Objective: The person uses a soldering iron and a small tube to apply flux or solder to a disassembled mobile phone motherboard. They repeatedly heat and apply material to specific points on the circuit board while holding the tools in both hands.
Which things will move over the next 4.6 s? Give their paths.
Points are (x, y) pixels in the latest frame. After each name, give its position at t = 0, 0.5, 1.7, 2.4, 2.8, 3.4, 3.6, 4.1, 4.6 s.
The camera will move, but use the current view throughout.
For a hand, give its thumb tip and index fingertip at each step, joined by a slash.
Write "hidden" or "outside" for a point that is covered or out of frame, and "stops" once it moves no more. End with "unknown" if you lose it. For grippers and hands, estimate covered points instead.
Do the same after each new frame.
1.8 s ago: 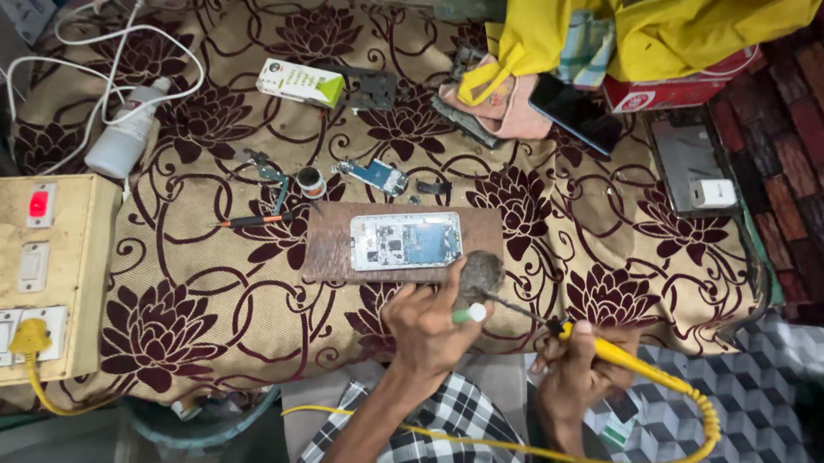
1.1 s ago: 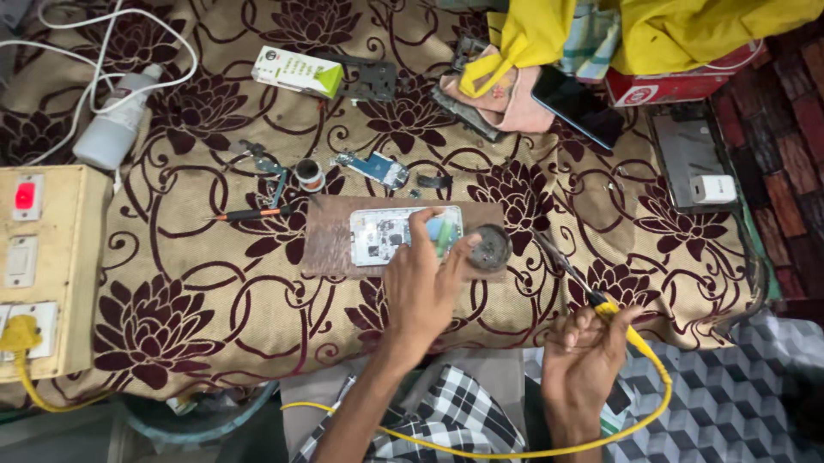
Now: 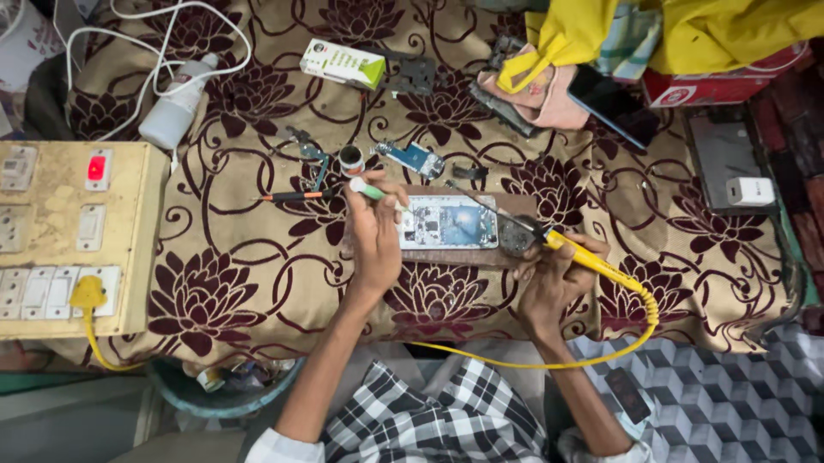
yellow soldering iron: (564, 246) (552, 257) (543, 253) (545, 254) (553, 251) stops
small green tube tool with white cap: (368, 190) (364, 199) (382, 201) stops
left hand: (387, 195)/(387, 183) (363, 196)/(377, 190) (388, 198)/(396, 194) (391, 196)/(397, 189) (393, 198)/(399, 191) (394, 202)/(369, 175) (395, 201)/(382, 178) (394, 206)/(386, 185) (393, 203)/(387, 189)
right hand: (571, 248)/(569, 237) (557, 250)/(558, 249) (539, 246)/(543, 248) (542, 246)/(546, 248) (556, 245)/(555, 244) (555, 251)/(551, 248) (558, 248)/(555, 246) (551, 248)/(552, 249) (551, 250)/(557, 258)

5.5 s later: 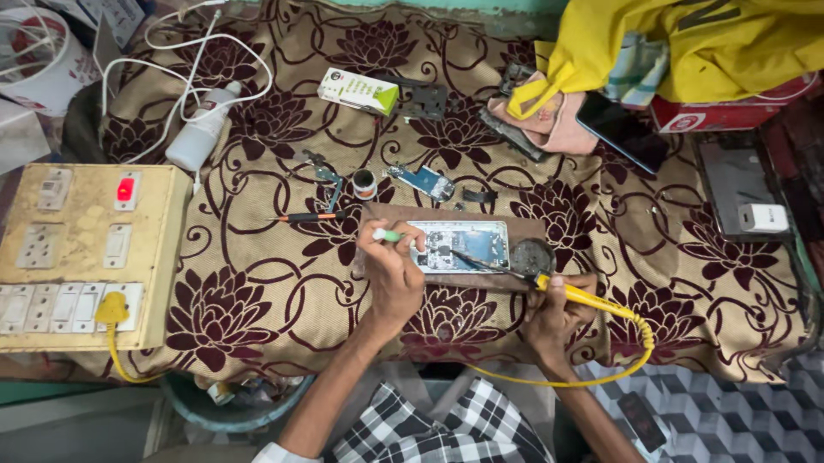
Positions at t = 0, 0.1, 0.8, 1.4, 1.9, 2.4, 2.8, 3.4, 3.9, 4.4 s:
yellow soldering iron: (555, 287) (558, 289) (556, 290) (562, 294) (563, 297) (558, 299) (549, 295) (550, 306) (547, 310) (547, 300)
right hand: (557, 277)/(562, 283) (560, 279)/(566, 287) (557, 278)/(562, 286) (567, 287)/(565, 292) (566, 287)/(566, 293) (566, 292)/(568, 295) (547, 284)/(554, 291) (546, 291)/(553, 305) (546, 293)/(550, 305) (544, 288)/(549, 296)

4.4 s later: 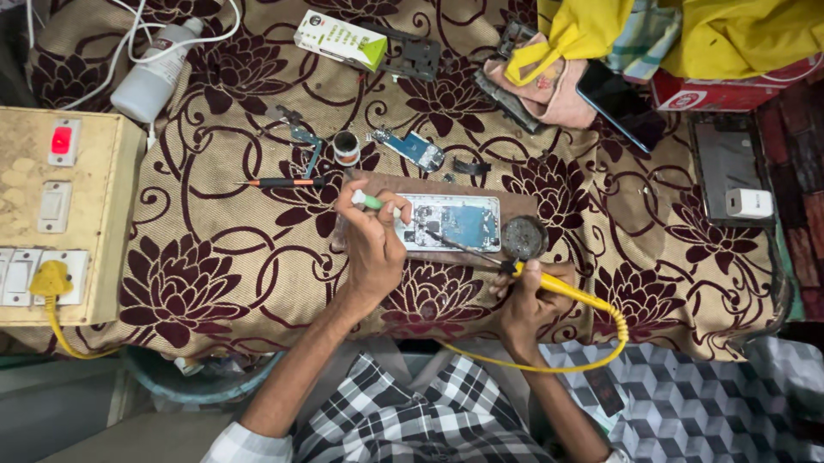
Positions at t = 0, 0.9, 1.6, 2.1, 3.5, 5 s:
yellow soldering iron: (536, 277) (553, 277) (554, 265) (545, 249) (546, 280) (531, 282)
left hand: (387, 202)/(374, 182) (388, 201)/(376, 181) (390, 200)/(377, 183) (391, 202)/(377, 185) (387, 207)/(374, 185) (387, 199)/(351, 171)
right hand: (534, 264)/(538, 271) (561, 261)/(556, 274) (560, 249)/(559, 266) (541, 228)/(553, 253) (538, 265)/(539, 272) (534, 263)/(531, 284)

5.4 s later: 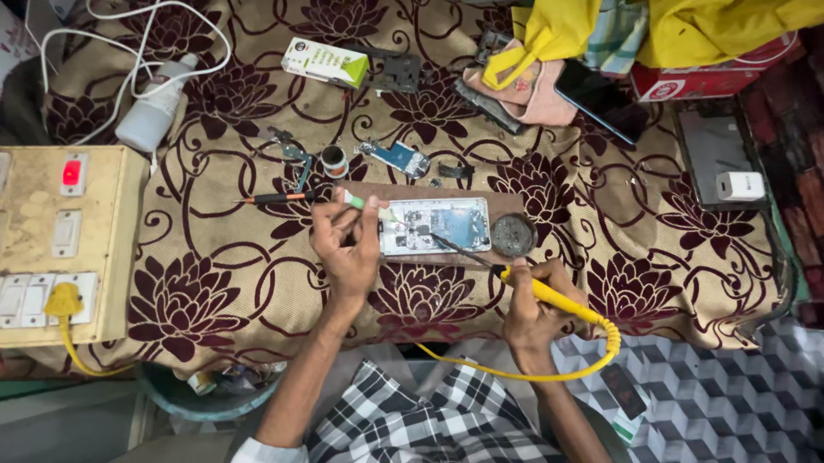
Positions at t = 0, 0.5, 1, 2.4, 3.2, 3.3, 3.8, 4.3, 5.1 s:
yellow soldering iron: (523, 282) (520, 281) (527, 280) (515, 303) (534, 270) (532, 265) (537, 264) stops
left hand: (368, 202)/(355, 210) (377, 205)/(346, 183) (372, 209)/(355, 176) (369, 205)/(353, 171) (367, 206)/(349, 177) (373, 207)/(351, 184) (375, 201)/(384, 205) (376, 201)/(359, 199) (366, 211)/(366, 184)
right hand: (523, 261)/(523, 280) (521, 260)/(525, 285) (530, 260)/(524, 277) (517, 282)/(510, 293) (526, 280)/(532, 255) (522, 272)/(528, 251) (529, 273)/(538, 251) (547, 258)/(539, 251) (548, 260)/(538, 252)

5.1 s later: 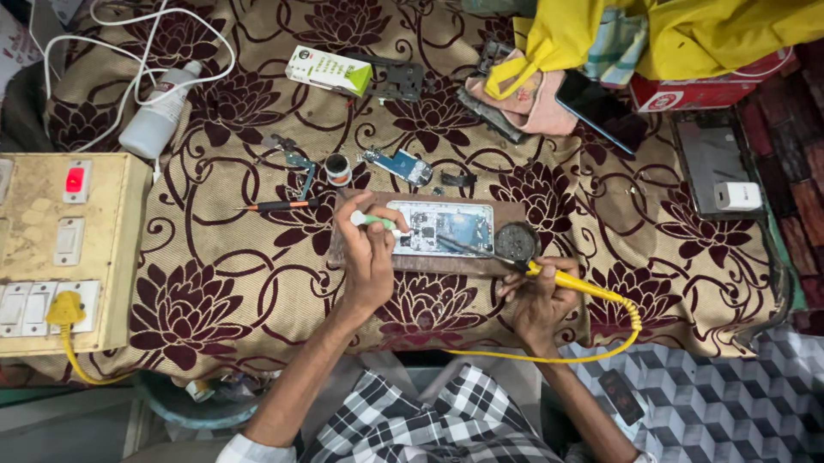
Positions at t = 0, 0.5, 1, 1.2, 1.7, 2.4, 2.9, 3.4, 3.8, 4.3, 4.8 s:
yellow soldering iron: (546, 273) (545, 271) (539, 273) (534, 277) (527, 280) (578, 288) (548, 276) (542, 265) (538, 270) (538, 267) (611, 281)
small green tube tool with white cap: (371, 221) (375, 225) (375, 227) (373, 231) hidden hidden hidden (342, 214) (365, 209) (369, 223) (363, 217)
left hand: (373, 223)/(373, 196) (381, 223)/(382, 210) (382, 226)/(383, 218) (390, 234)/(389, 220) (498, 258)/(486, 241) (462, 267)/(444, 238) (476, 290)/(457, 235) (359, 217)/(333, 166) (382, 212)/(361, 175) (385, 225)/(365, 187) (380, 217)/(362, 187)
right hand: (551, 271)/(541, 263) (549, 267)/(539, 261) (539, 267)/(530, 265) (534, 272)/(530, 270) (526, 274)/(525, 271) (578, 284)/(573, 282) (546, 267)/(545, 265) (542, 260)/(537, 259) (539, 262)/(532, 263) (540, 259)/(533, 258) (620, 271)/(616, 274)

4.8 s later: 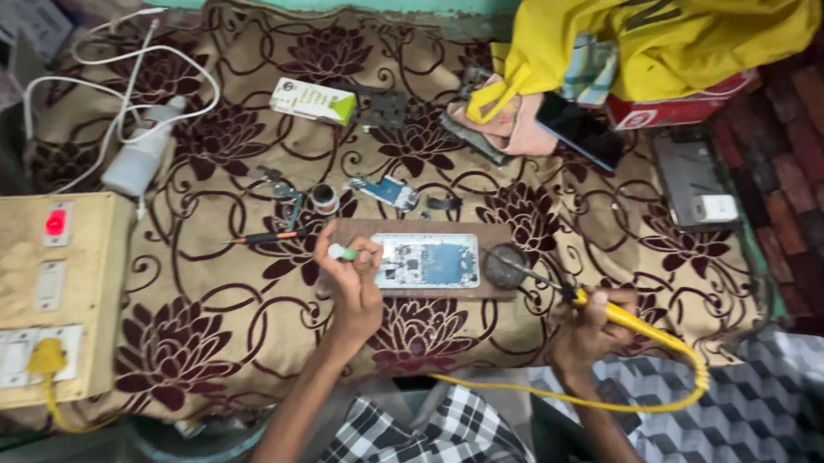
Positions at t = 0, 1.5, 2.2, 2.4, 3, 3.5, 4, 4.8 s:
yellow soldering iron: (595, 304) (683, 325) (661, 332) (618, 343) (552, 345) (539, 349) (546, 349) (663, 321)
small green tube tool with white cap: (345, 253) (503, 291) (485, 294) (465, 299) (442, 338) (431, 344) (425, 349) (495, 286)
round dark metal tin: (505, 265) (516, 266) (498, 278) (487, 275) (448, 290) (429, 297) (421, 297) (493, 268)
left hand: (362, 253)/(343, 224) (523, 294)/(482, 248) (510, 301)/(465, 258) (493, 289)/(460, 250) (451, 299)/(428, 264) (449, 309)/(416, 271) (437, 310)/(409, 276) (514, 279)/(474, 257)
right hand: (603, 294)/(600, 296) (697, 323)/(697, 316) (672, 330)/(665, 321) (629, 336)/(638, 332) (555, 332)/(553, 337) (546, 346)/(551, 335) (549, 335)/(547, 340) (683, 318)/(669, 315)

